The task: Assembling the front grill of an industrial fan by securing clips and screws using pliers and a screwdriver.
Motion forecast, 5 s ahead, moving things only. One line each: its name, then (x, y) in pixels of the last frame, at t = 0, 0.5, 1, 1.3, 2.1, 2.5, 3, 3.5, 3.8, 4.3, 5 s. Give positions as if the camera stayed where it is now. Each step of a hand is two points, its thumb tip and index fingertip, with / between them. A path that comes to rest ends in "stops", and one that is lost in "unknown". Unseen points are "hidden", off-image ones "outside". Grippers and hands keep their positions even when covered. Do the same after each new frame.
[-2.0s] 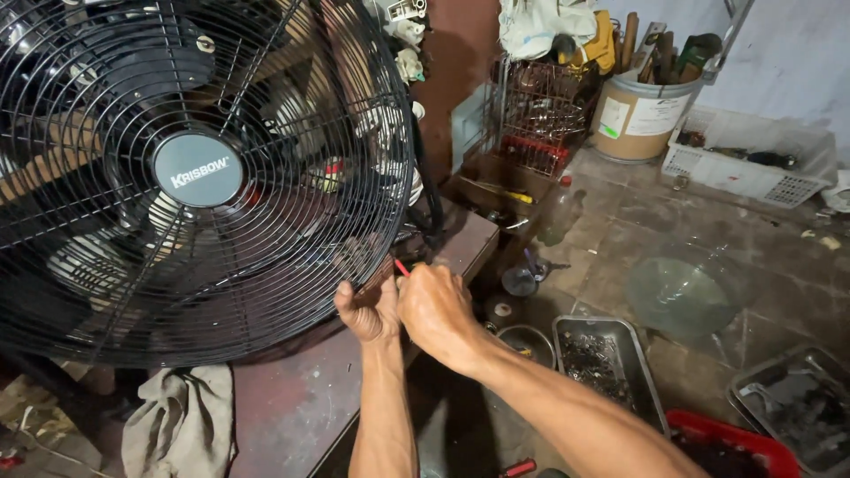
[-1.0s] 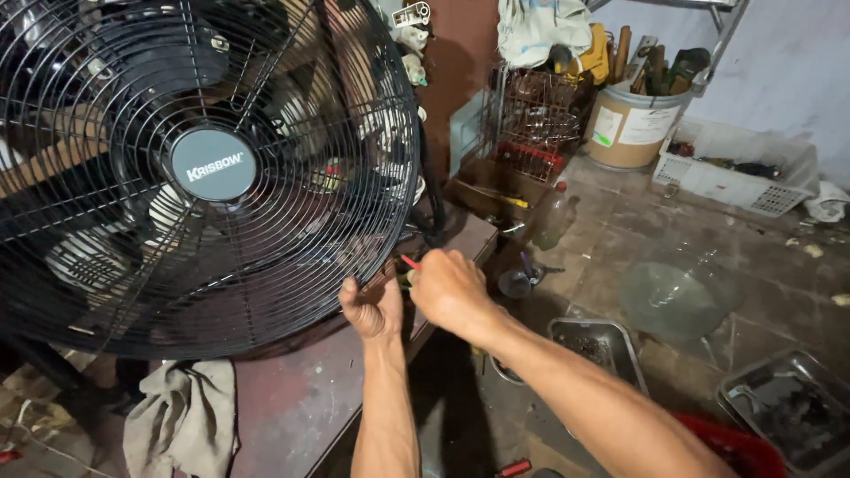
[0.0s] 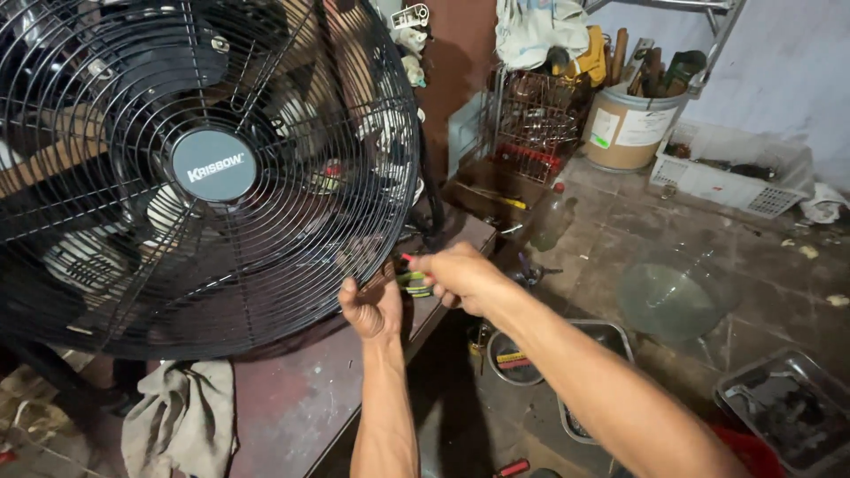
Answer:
red-handled pliers: (412, 260) (413, 262) (411, 260) (416, 261) (421, 268) (480, 346) (524, 404) (562, 455) (543, 449) stops
left hand: (354, 278)/(346, 246) (355, 278)/(349, 247) (354, 277)/(347, 248) (354, 278)/(346, 246) (352, 281)/(341, 253) (345, 281)/(360, 262) (302, 374)/(319, 348) outside/(129, 474) outside outside/(71, 474) outside
right hand: (412, 260)/(424, 278) (418, 268)/(437, 276) (429, 278)/(429, 264) (425, 264)/(432, 278) (425, 279)/(423, 284) (504, 424)/(508, 427) (521, 437)/(522, 427) (513, 437)/(511, 429) (490, 464)/(489, 457) (450, 416)/(443, 409) (494, 389)/(493, 383)

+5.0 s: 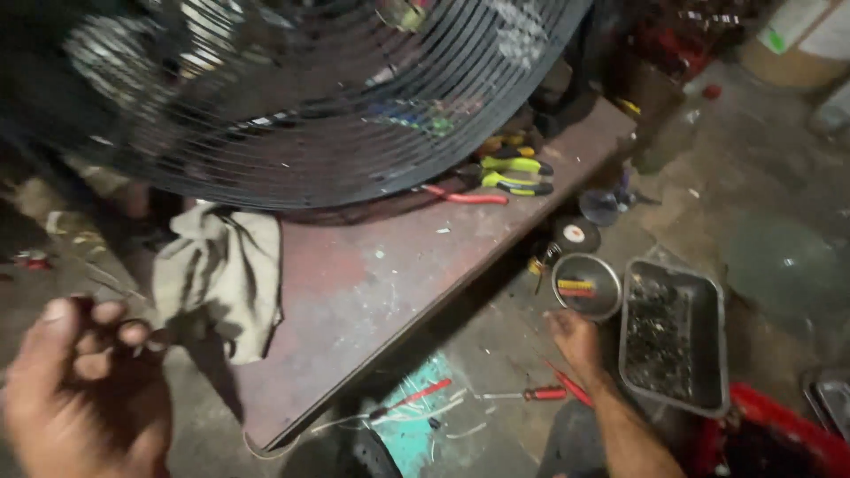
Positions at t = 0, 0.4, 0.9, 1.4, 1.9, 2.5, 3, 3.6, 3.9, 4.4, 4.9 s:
black Krisbow industrial fan: (292, 73) (292, 73) outside outside outside outside outside outside stops
small metal screw: hidden (462, 261) hidden hidden hidden hidden hidden hidden (336, 306) (302, 262) (285, 255)
left hand: (52, 319)/(74, 310) (43, 280)/(51, 271) (6, 184)/outside (25, 142)/(91, 150) (16, 157)/(93, 168) (17, 182)/(84, 194) (2, 221)/(73, 230) (54, 245)/outside (207, 258)/(130, 237) (253, 236)/(229, 240) (232, 232)/(184, 229)
right hand: (551, 319)/(552, 312) (447, 265)/(445, 248) (484, 216)/(481, 212) (645, 56)/(637, 49) (635, 40)/(627, 24) (626, 28)/(613, 8) (622, 64)/(614, 48) (486, 232)/(496, 231) (339, 295)/(348, 280) (307, 257)/(316, 255) (284, 247)/(295, 247)

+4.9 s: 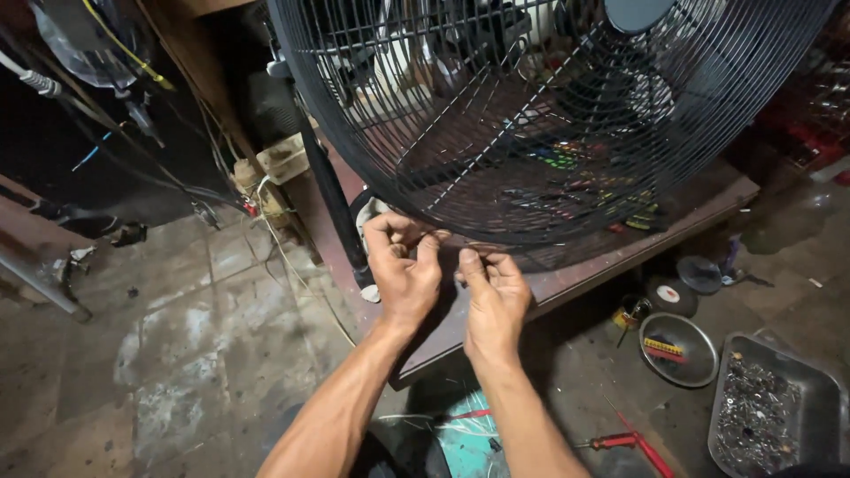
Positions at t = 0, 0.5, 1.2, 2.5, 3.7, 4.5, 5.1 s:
small metal screw: (464, 258) (450, 243) (447, 243) (447, 242) (443, 249) (449, 243) (456, 247)
left hand: (430, 233)/(405, 224) (438, 234)/(414, 223) (443, 243)/(414, 226) (442, 242)/(424, 226) (437, 241)/(423, 225) (443, 238)/(421, 226) (444, 238)/(413, 220)
right hand: (465, 251)/(472, 253) (452, 241)/(456, 250) (453, 242)/(456, 250) (448, 246)/(453, 248) (445, 245)/(470, 263) (448, 247)/(454, 244) (466, 255)/(468, 257)

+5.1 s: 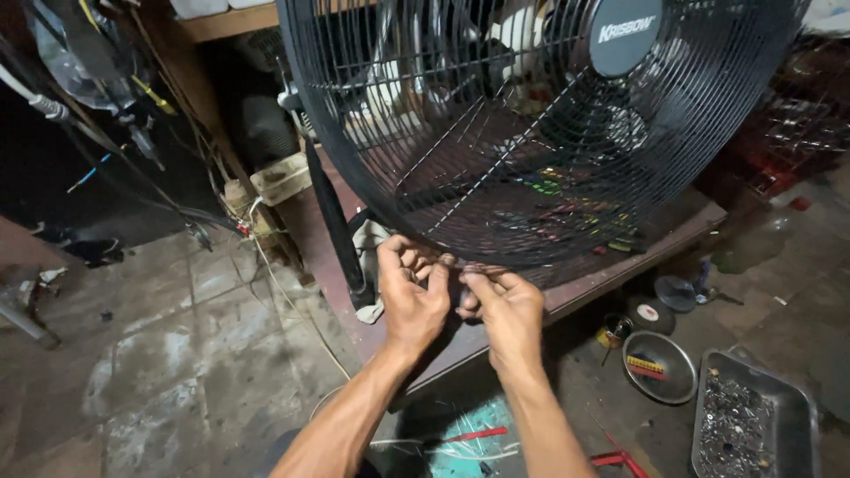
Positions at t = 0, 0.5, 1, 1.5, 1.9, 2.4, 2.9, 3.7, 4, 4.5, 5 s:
red-handled screwdriver with steel shaft: (600, 461) (600, 461) (579, 474) outside (590, 474) (582, 445) (569, 421) (512, 311) (508, 312) (512, 310) (500, 303)
left hand: (446, 258)/(418, 241) (443, 262)/(419, 240) (444, 265)/(413, 238) (458, 272)/(429, 239) (450, 272)/(419, 235) stops
right hand: (467, 275)/(468, 278) (457, 265)/(461, 270) (511, 360)/(500, 354) (592, 463)/(582, 458) (597, 471)/(599, 451) (607, 461)/(593, 440) unknown

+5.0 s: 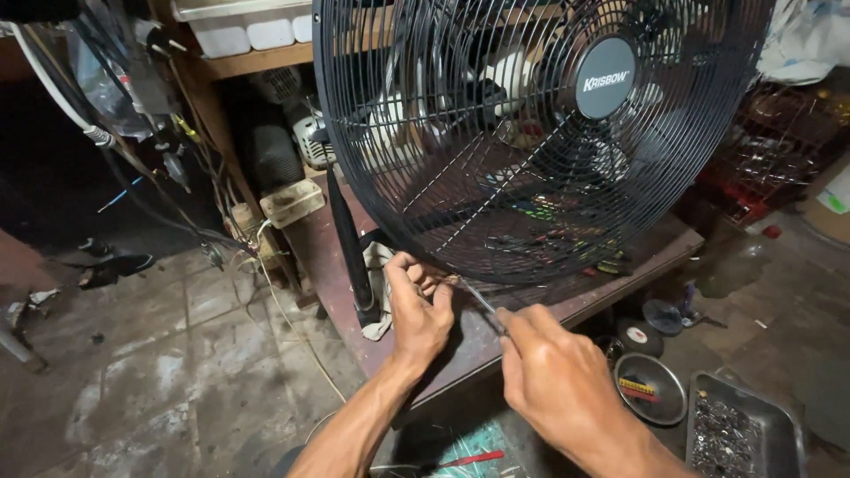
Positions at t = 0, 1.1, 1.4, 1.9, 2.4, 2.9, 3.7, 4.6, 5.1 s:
red-handled screwdriver with steel shaft: (491, 313) (484, 313) (480, 316) (485, 320) (486, 315) (471, 307) (469, 301) (480, 309) (478, 314)
left hand: (444, 285)/(422, 257) (436, 284)/(422, 262) (437, 284)/(422, 263) (435, 285)/(419, 264) (434, 286)/(420, 262) (442, 288)/(426, 269) (444, 285)/(434, 277) stops
right hand: (513, 345)/(504, 318) (498, 347)/(506, 326) (488, 342)/(506, 325) (496, 345)/(508, 336) (503, 339)/(513, 334) (499, 351)/(498, 327) (496, 345)/(497, 332) (488, 325)/(512, 335) (482, 328)/(510, 352)

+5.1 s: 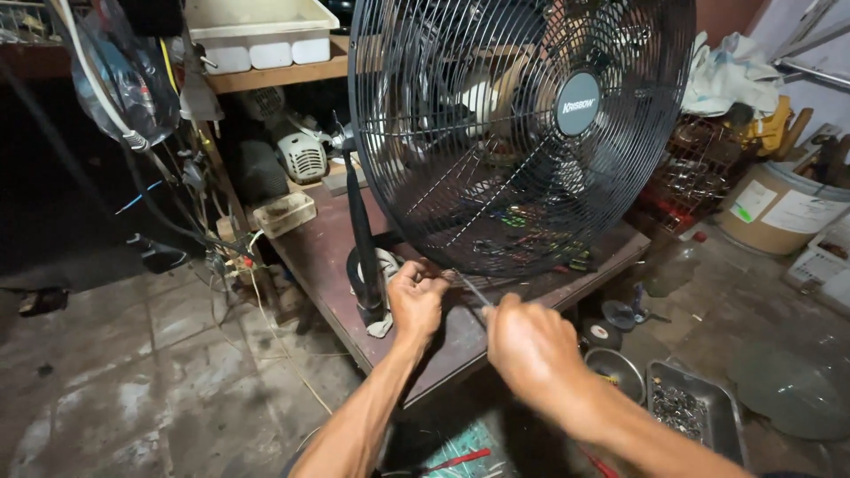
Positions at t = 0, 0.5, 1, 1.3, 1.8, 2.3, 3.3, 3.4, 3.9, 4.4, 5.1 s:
red-handled screwdriver with steel shaft: (485, 301) (482, 296) (480, 300) (491, 302) (491, 300) (485, 295) (479, 293) (483, 293) (481, 295) (490, 303) (464, 297)
right hand: (490, 313)/(515, 333) (494, 306)/(511, 323) (492, 312)/(511, 322) (498, 329)/(510, 300) (496, 318)/(513, 298) (491, 303)/(502, 303) (489, 304)/(511, 323) (496, 307)/(507, 315) (491, 314)/(509, 302) (495, 317)/(511, 305) (494, 318)/(494, 304)

